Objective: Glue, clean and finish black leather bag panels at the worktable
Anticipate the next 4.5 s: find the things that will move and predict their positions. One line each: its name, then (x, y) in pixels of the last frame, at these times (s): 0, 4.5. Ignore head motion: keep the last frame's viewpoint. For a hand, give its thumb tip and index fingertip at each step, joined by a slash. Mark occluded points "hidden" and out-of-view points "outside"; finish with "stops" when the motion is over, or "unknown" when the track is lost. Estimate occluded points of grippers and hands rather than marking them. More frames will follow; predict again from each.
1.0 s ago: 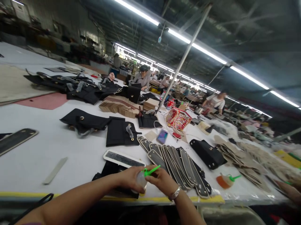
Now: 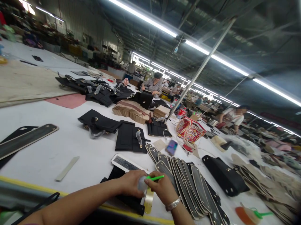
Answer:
translucent squeeze bottle: (142, 184) (100, 148)
green nozzle cap: (151, 179) (145, 161)
left hand: (143, 197)/(147, 181) outside
right hand: (147, 181)/(148, 182) outside

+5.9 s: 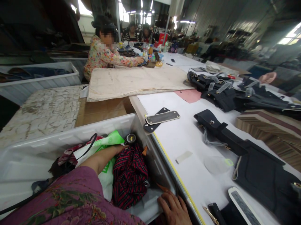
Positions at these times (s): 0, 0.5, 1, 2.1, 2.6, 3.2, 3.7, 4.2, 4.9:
green and white plastic bag: hidden hidden (91, 170) (124, 163) stops
right hand: (169, 211)/(158, 198) (169, 211)/(158, 199) (167, 213)/(157, 201) outside outside unknown

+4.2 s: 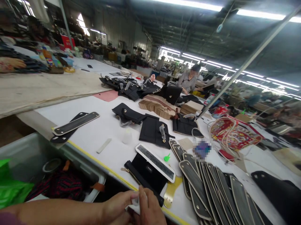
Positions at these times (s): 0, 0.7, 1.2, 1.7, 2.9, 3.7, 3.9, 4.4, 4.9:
small white wiping tissue: (135, 207) hidden hidden (158, 165) (140, 162) (143, 145) (140, 143) (142, 142) (130, 140)
left hand: (141, 191)/(148, 211) (165, 163)/(167, 154) (166, 162)/(170, 155) (124, 140)/(121, 132) (138, 151)/(136, 154) (130, 140)/(129, 128) (132, 139)/(132, 129) (128, 142)/(137, 131) (119, 137)/(129, 129)

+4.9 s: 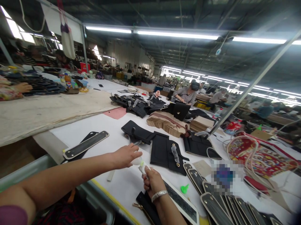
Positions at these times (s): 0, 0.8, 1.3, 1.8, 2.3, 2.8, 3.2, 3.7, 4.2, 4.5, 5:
translucent squeeze bottle: (137, 161) (138, 161) (139, 162) (137, 162) (137, 162) (137, 163) (137, 157) (130, 157) stops
small white wiping tissue: (143, 170) (142, 170) (142, 171) (140, 169) (139, 168) (139, 168) (146, 164) (170, 186) (155, 192) (156, 194) (152, 187)
left hand: (130, 165)/(141, 155) (132, 157)/(139, 158) (135, 157)/(139, 159) (135, 157)/(138, 158) (135, 156)/(138, 157) (136, 156)/(138, 158) (136, 163)/(141, 151) (133, 162)/(129, 147) outside/(155, 203) stops
right hand: (144, 164)/(144, 170) (144, 166)/(143, 170) (144, 167)/(143, 171) (142, 166)/(140, 169) (142, 165)/(139, 168) (141, 165)/(140, 169) (146, 159)/(146, 164) (172, 185)/(171, 190) (154, 192)/(154, 190) stops

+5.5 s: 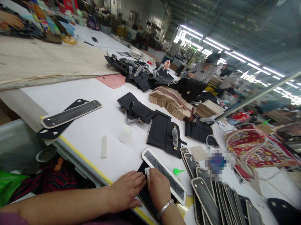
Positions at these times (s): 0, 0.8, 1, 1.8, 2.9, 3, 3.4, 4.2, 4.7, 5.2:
small white wiping tissue: (147, 172) (145, 164) (149, 178) (147, 176) (144, 165) (148, 176) (155, 178) (152, 190) (148, 171) (142, 176)
left hand: (142, 206)/(147, 181) (140, 214)/(147, 185) (140, 213)/(147, 184) (141, 215)/(148, 184) (141, 216)/(147, 185) (141, 215)/(147, 185) (141, 217)/(148, 186) (139, 180)/(153, 163) (139, 183)/(153, 155) (139, 181)/(152, 154)
right hand: (150, 172)/(147, 173) (146, 172)/(144, 171) (152, 182)/(148, 180) (148, 178)/(145, 177) (148, 176)/(146, 175) (149, 179)/(146, 178) (155, 179)/(153, 176) (153, 189)/(151, 185) (150, 176)/(147, 174) (146, 177)/(143, 177)

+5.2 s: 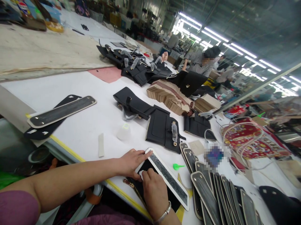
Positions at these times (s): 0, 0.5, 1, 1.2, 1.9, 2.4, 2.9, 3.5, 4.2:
small white wiping tissue: (142, 174) (145, 165) (145, 183) (145, 165) (152, 188) (146, 171) (148, 177) (146, 178) (145, 185)
left hand: (139, 179)/(152, 152) (140, 180)/(153, 152) (141, 183)/(152, 153) (141, 183)/(152, 153) (142, 183)/(150, 161) (139, 181)/(152, 158) stops
right hand: (147, 175)/(143, 175) (148, 176)/(144, 173) (150, 184)/(146, 183) (150, 176)/(146, 172) (154, 192)/(149, 185) (149, 181)/(145, 179) (150, 182)/(146, 179) (149, 179)/(146, 179) (151, 187)/(145, 187)

